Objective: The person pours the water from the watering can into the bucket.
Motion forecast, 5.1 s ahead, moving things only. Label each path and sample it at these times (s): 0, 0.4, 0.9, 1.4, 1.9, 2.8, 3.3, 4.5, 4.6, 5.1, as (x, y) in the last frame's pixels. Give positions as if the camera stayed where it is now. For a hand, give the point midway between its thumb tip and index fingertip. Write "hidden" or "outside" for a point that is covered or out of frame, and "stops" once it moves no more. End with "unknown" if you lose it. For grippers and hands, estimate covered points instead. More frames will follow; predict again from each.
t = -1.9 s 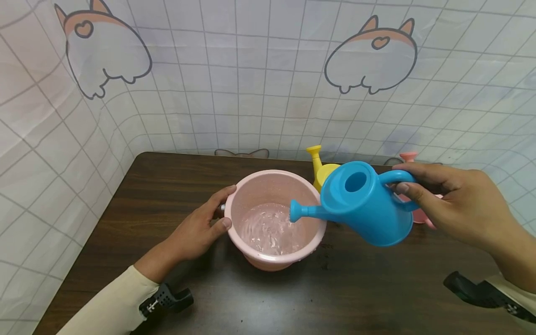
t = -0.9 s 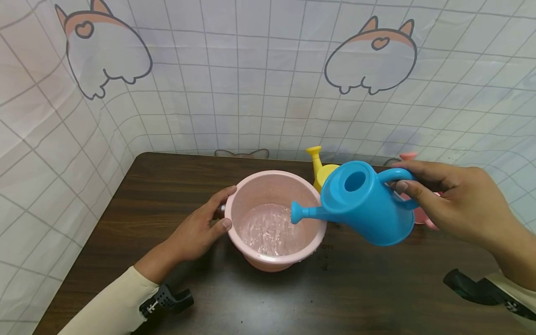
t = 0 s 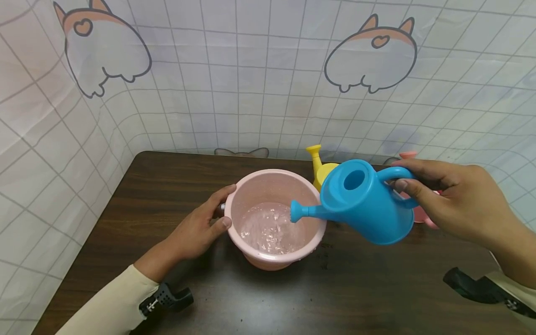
blue watering can: (368, 202) (368, 203) (365, 203) (363, 203) (363, 203) (364, 199) (362, 198) (361, 197) stops
right hand: (389, 176) (390, 176) (389, 178) (388, 178) (389, 178) (388, 174) (383, 171) (382, 167) (381, 166) (378, 164)

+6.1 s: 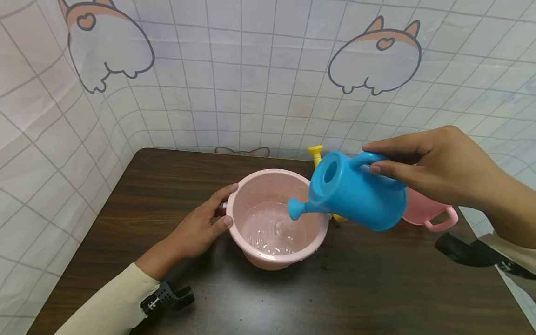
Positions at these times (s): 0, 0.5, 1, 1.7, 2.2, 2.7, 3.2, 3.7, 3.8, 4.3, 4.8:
blue watering can: (358, 192) (355, 191) (353, 192) (349, 191) (358, 192) (365, 197) (368, 207) (374, 217) (374, 220) (391, 197) (403, 181)
right hand: (367, 160) (358, 162) (349, 162) (338, 161) (364, 161) (389, 167) (405, 186) (409, 215) (409, 218) (426, 207) (428, 194)

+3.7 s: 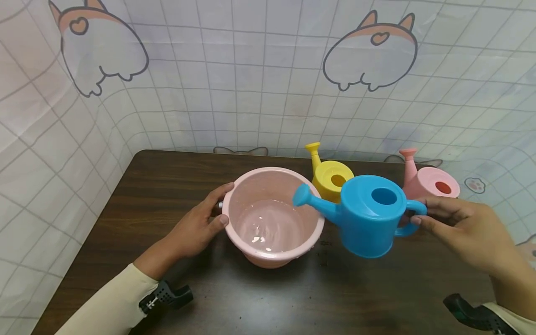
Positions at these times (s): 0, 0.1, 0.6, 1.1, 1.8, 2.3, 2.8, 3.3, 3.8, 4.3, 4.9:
blue watering can: hidden hidden (386, 191) (407, 177) (387, 182) (381, 188) (377, 191) stops
right hand: (405, 212) (405, 215) (423, 204) (425, 190) (402, 193) (392, 200) (396, 205) (454, 200) (443, 208) (437, 211) (442, 209)

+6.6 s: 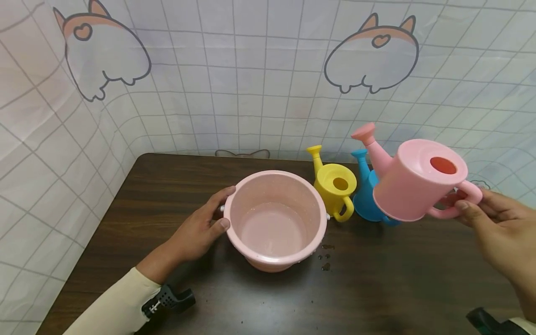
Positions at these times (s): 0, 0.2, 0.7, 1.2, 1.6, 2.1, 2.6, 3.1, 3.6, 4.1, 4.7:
pink watering can: (420, 180) (408, 182) (389, 190) (373, 206) (366, 216) stops
right hand: (447, 190) (438, 194) (422, 204) (407, 214) (402, 220) (402, 217) (401, 213) (401, 209) stops

